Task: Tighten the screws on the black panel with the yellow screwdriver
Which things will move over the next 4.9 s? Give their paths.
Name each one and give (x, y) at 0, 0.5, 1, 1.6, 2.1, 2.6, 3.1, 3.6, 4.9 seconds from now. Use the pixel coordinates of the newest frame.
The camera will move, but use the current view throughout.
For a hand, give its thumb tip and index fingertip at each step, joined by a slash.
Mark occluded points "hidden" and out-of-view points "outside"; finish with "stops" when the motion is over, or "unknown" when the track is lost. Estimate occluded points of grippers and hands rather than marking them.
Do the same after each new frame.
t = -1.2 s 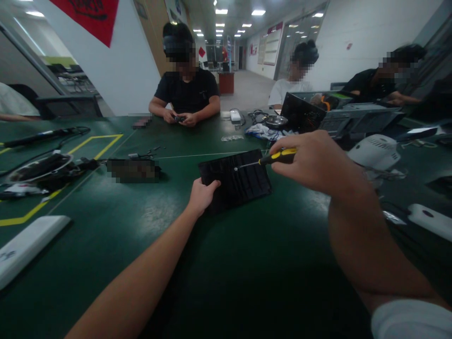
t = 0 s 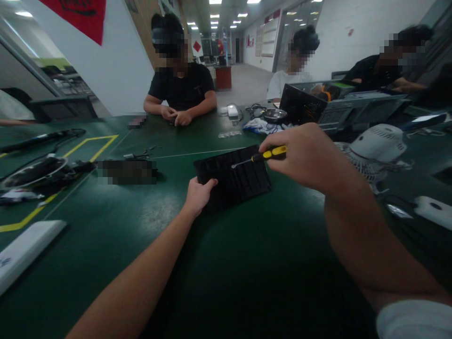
yellow and black screwdriver: (259, 157) (259, 158) (258, 157) (257, 157) (254, 168) (261, 153) (255, 157) (255, 154) (256, 160)
right hand: (270, 160)/(257, 158) (269, 160)/(256, 156) (269, 159)/(256, 156) (267, 160)/(256, 156) (261, 157)/(263, 161) (268, 152)/(258, 148) (263, 153)/(249, 157) (261, 153)/(251, 155) (265, 160)/(259, 157)

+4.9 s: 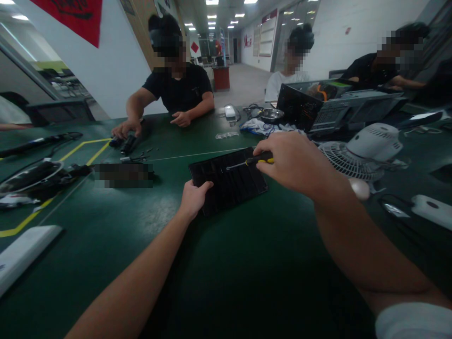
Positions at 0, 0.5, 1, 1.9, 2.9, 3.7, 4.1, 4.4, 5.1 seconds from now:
right hand: (260, 161)/(254, 157) (257, 160)/(254, 159) (258, 163)/(257, 162) (266, 159)/(257, 156) (258, 159)/(254, 156) (262, 156)/(257, 153) (262, 155)/(258, 154) (257, 158)/(254, 155) (262, 159)/(267, 160)

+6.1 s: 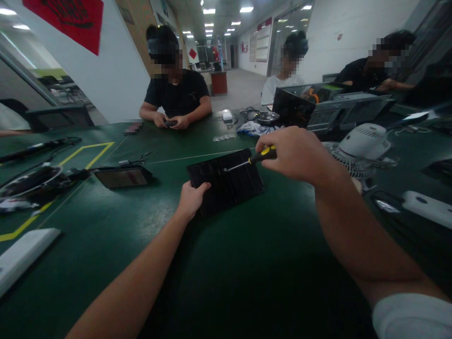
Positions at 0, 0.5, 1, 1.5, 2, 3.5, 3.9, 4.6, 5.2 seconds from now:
yellow and black screwdriver: (253, 160) (249, 162) (251, 163) (255, 155) (253, 157) (250, 160) (249, 160) (248, 161) (247, 169)
right hand: (265, 160)/(257, 154) (260, 162)/(253, 156) (260, 164)/(260, 161) (262, 155)/(270, 162) (266, 159)/(260, 153) (263, 158)/(251, 155) (261, 159)/(251, 155) (260, 161)/(252, 157) (253, 161)/(264, 168)

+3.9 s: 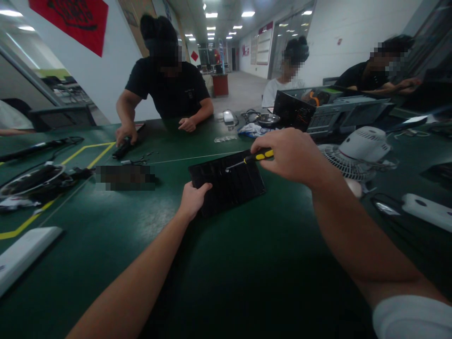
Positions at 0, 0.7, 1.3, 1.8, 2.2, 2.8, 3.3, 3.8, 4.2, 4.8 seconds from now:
right hand: (263, 159)/(253, 155) (262, 161)/(254, 157) (255, 161)/(265, 168) (264, 159)/(257, 155) (260, 161)/(252, 155) (258, 158)/(247, 158) (259, 157)/(248, 158) (259, 165)/(261, 167) (265, 155)/(268, 158) (258, 161)/(249, 158)

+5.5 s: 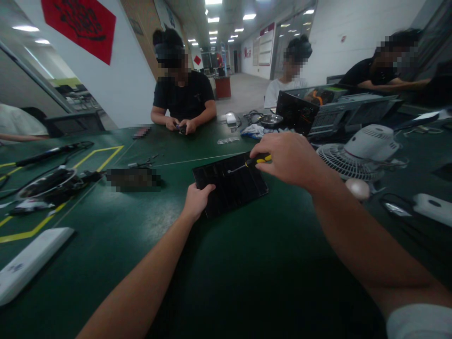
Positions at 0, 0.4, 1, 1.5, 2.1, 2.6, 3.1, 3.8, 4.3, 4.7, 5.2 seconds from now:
right hand: (259, 162)/(251, 158) (256, 162)/(252, 158) (263, 158)/(262, 159) (255, 161)/(254, 159) (257, 168)/(253, 162) (261, 158)/(268, 162) (264, 161)/(255, 156) (263, 160)/(253, 157) (263, 160)/(253, 157) (261, 164)/(255, 159) (261, 156)/(250, 157)

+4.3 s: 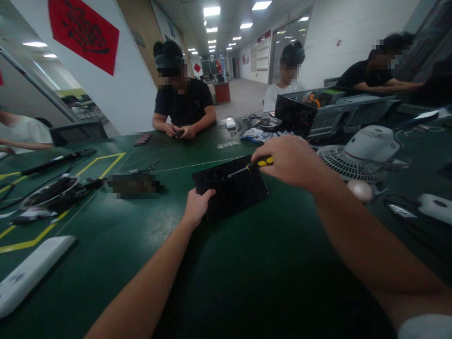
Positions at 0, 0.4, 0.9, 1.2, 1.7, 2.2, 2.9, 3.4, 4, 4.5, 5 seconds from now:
right hand: (262, 166)/(252, 163) (260, 169)/(254, 165) (260, 162)/(249, 163) (261, 163)/(249, 165) (258, 168)/(250, 165) (262, 166)/(262, 162) (257, 168)/(254, 164) (259, 166)/(255, 161) (256, 169)/(253, 164) (257, 170)/(256, 168) (258, 166)/(257, 164)

